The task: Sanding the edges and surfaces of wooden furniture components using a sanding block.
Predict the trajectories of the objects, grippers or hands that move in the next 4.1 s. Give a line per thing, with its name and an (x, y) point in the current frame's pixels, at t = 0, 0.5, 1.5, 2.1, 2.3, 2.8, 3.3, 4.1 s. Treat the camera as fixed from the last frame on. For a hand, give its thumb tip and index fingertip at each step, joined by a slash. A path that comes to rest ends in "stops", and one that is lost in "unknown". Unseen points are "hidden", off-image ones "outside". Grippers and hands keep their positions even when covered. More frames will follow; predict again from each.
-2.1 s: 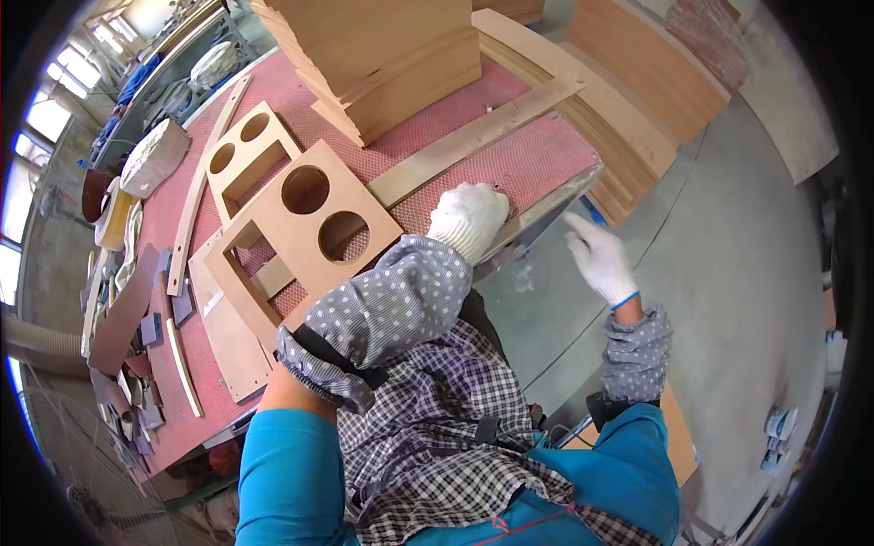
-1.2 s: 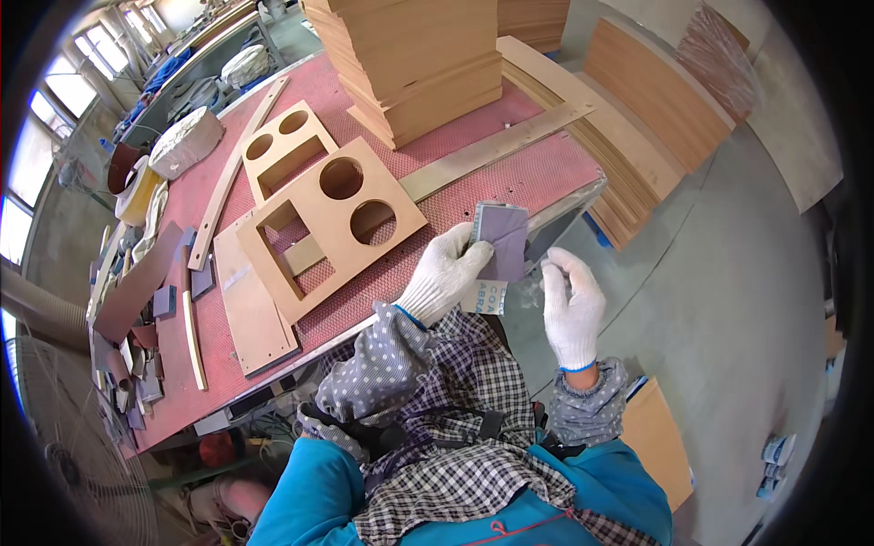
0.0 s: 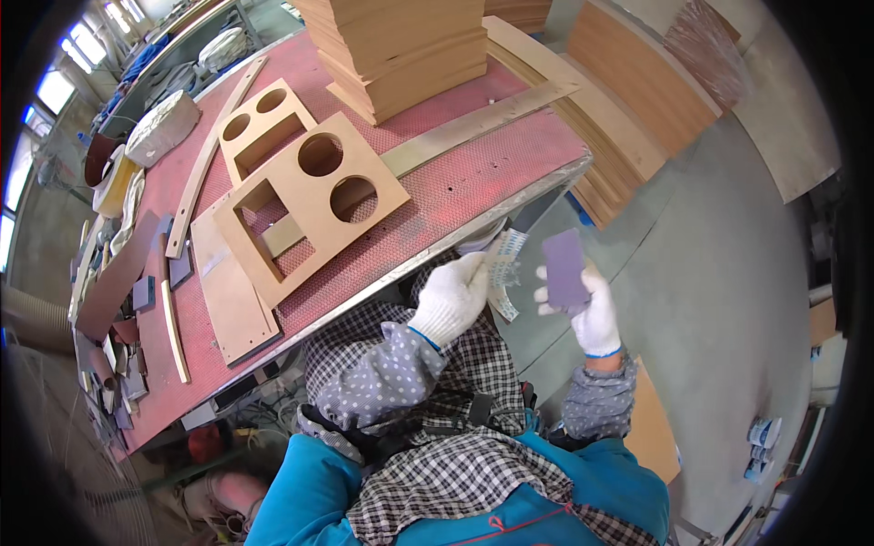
purple sanding block: (564, 268) (507, 269) (472, 279) (434, 308) (428, 333) (436, 337) (364, 300) (369, 253)
sandpaper piece with printed backing: (504, 273) (488, 263) (458, 278) (435, 281) hidden hidden hidden hidden
left hand: (486, 265)/(485, 257) (484, 279)/(493, 272) (454, 300)/(477, 287) (405, 274)/(421, 277) (459, 294)/(449, 284) (386, 231)/(381, 198) (263, 206)/(248, 177) (259, 186)/(257, 168)
right hand: (582, 268)/(550, 256) (493, 287)/(520, 248) (456, 304)/(483, 258) (444, 333)/(437, 295) (435, 351)/(425, 318) (448, 359)/(434, 327) (378, 325)/(358, 283) (376, 278)/(366, 235)

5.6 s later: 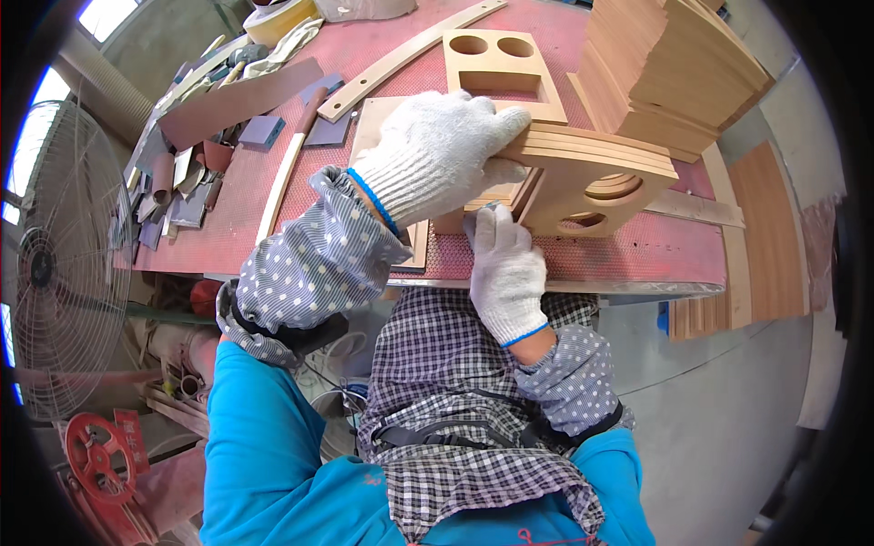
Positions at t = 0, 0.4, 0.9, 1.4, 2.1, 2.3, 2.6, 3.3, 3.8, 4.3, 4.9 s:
purple sanding block: (474, 229) (627, 275) (619, 231) (623, 232) (589, 264) (500, 248) (470, 208) hidden hidden (495, 238) (507, 258)
sandpaper piece with printed backing: hidden hidden hidden hidden hidden (510, 223) (494, 187) hidden hidden (483, 234) (496, 217)
stack of wooden panels with cutouts: (552, 177) (552, 177) (539, 174) (539, 174) (535, 167) (536, 166) (542, 160) (541, 164) (550, 161) (543, 165) (534, 166)
left hand: (502, 170)/(502, 123) (503, 165)/(514, 111) (494, 165)/(503, 115) (501, 164)/(480, 123) (506, 157)/(470, 125) (510, 154)/(476, 122) (517, 156)/(484, 122) (528, 151)/(495, 118) (528, 161)/(493, 126) (527, 154)/(493, 122) (529, 153)/(488, 125)
right hand: (482, 253)/(488, 211) (615, 292)/(634, 253) (599, 234)/(610, 204) (599, 234)/(616, 203) (585, 291)/(600, 243) (505, 271)/(514, 230) (466, 218)/(473, 199) (473, 226)/(482, 201) (471, 239)/(482, 214) (492, 240)/(496, 203) (495, 264)/(505, 214)

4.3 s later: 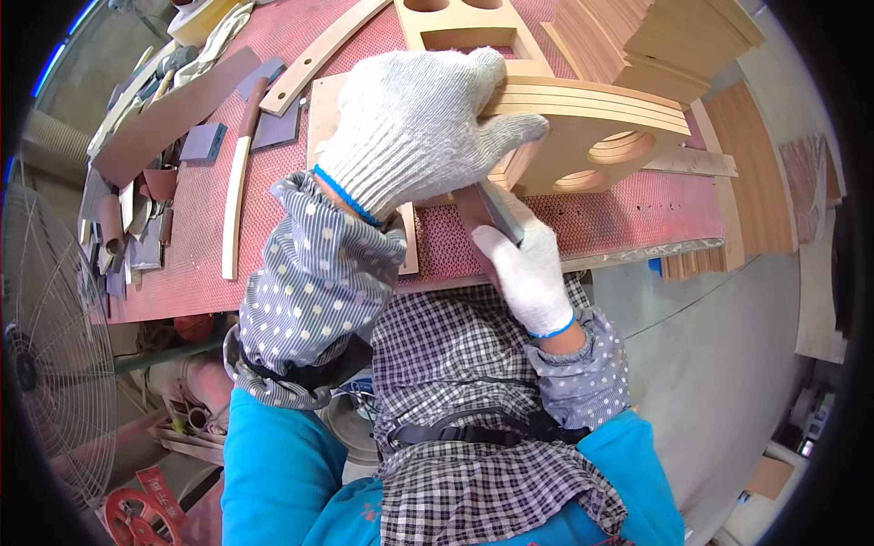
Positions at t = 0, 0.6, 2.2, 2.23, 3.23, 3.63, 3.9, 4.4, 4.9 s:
purple sanding block: (488, 221) (511, 253) (471, 237) (472, 237) (474, 266) (480, 259) (488, 253) (482, 258) (473, 224)
sandpaper piece with printed backing: (474, 218) (492, 207) (446, 210) (446, 211) (468, 220) (472, 216) (474, 212) (474, 213) (468, 233)
stack of wooden panels with cutouts: (546, 145) (538, 147) (530, 156) (529, 156) (528, 155) (526, 154) (528, 152) (531, 153) (541, 148)
left hand: (523, 130)/(477, 93) (526, 129)/(472, 98) (541, 131)/(482, 102) (541, 131)/(481, 101) (546, 129)/(484, 98) (544, 133)/(482, 97) (546, 135)/(484, 98) (541, 134)/(480, 100) (540, 131)/(482, 100)
right hand: (486, 225)/(484, 180) (496, 257)/(504, 204) (481, 276)/(460, 235) (484, 278)/(461, 235) (476, 297)/(474, 246) (473, 305)/(486, 240) (474, 293)/(498, 233) (494, 273)/(482, 237) (462, 240)/(481, 190)

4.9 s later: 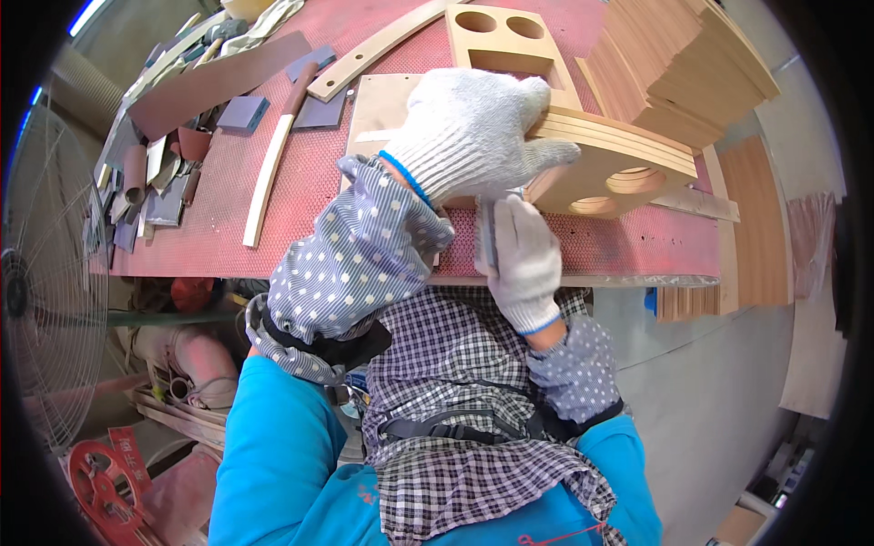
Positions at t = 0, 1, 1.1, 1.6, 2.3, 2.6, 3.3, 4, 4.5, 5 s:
purple sanding block: (489, 232) (472, 236) (470, 236) (471, 237) (473, 239) (468, 237) hidden hidden hidden hidden
sandpaper piece with printed backing: (483, 239) (499, 183) (504, 193) (497, 183) (502, 191) (497, 189) (506, 177) hidden hidden hidden
stack of wooden panels with cutouts: (563, 168) (572, 163) (574, 168) (572, 163) (575, 166) (573, 164) (575, 163) (570, 165) (581, 168) (581, 166)
left hand: (564, 153)/(517, 119) (551, 147)/(509, 113) (551, 154)/(509, 120) (545, 152)/(507, 115) (552, 150)/(511, 112) (547, 148)/(507, 109) (552, 150)/(511, 111) (581, 146)/(524, 114) (588, 150)/(528, 115) (590, 145)/(532, 113)
right hand: (477, 246)/(502, 201) (451, 235)/(478, 187) (453, 238)/(477, 198) (457, 239)/(474, 199) (456, 257)/(479, 200) (451, 256)/(472, 201) (451, 224)/(481, 180) (460, 254)/(483, 224) (477, 232)/(491, 207) (457, 233)/(482, 195)

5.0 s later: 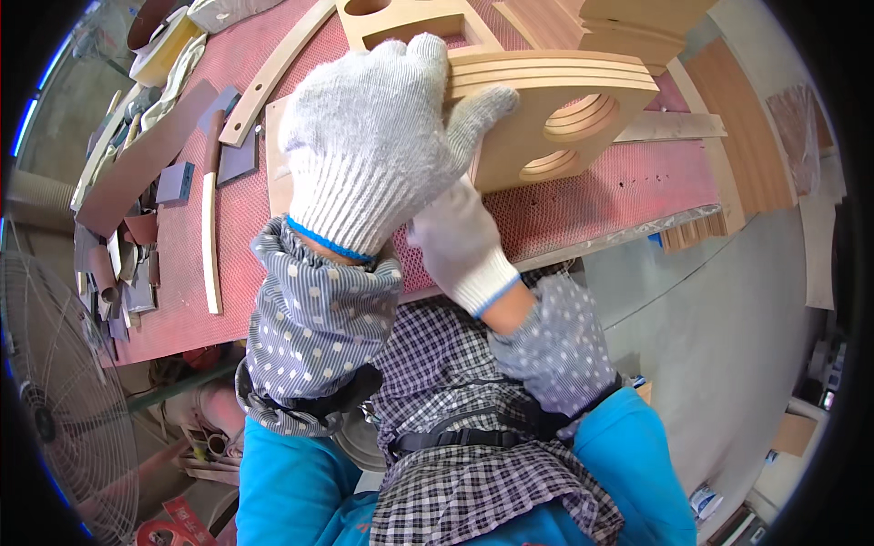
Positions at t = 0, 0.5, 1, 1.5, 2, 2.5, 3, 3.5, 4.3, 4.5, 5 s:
sandpaper piece with printed backing: hidden hidden (418, 257) (419, 256) (420, 254) (431, 230) (443, 206) (454, 181) (428, 241) (422, 257) (426, 250)
left hand: (506, 103)/(421, 92) (495, 110)/(412, 100) (498, 113)/(415, 105) (501, 110)/(415, 101) (498, 109)/(415, 100) stops
right hand: (407, 237)/(421, 188) (403, 252)/(422, 222) (414, 236)/(418, 234) (416, 229)/(410, 230) (425, 244)/(416, 219) (409, 237)/(411, 209) (399, 223)/(410, 179) (409, 221)/(414, 191) (414, 228)/(408, 214) stops

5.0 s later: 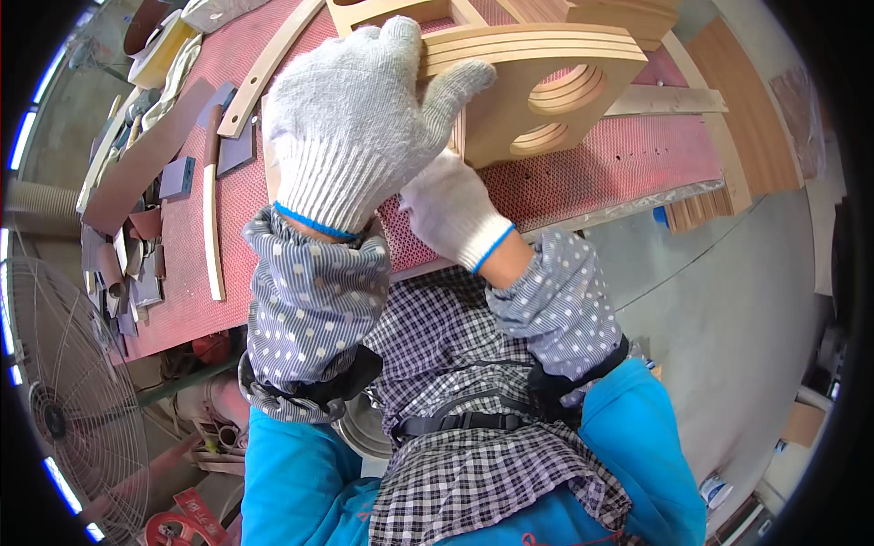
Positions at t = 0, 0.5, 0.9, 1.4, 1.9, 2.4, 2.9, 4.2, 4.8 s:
stack of wooden panels with cutouts: (486, 112) (497, 115) (483, 132) (489, 114) (483, 115) (497, 116) (489, 114) stops
left hand: (483, 79)/(402, 72) (509, 80)/(426, 68) (483, 67)/(412, 44) (491, 78)/(417, 62) (493, 81)/(411, 69) (499, 92)/(412, 77) (485, 90)/(401, 84) stops
right hand: (419, 213)/(408, 192) (428, 215)/(431, 182) (420, 212)/(415, 179) (441, 224)/(425, 208) (429, 227)/(425, 193) (428, 221)/(428, 191) (415, 221)/(429, 202) (417, 209)/(411, 191) (416, 205)/(411, 186)

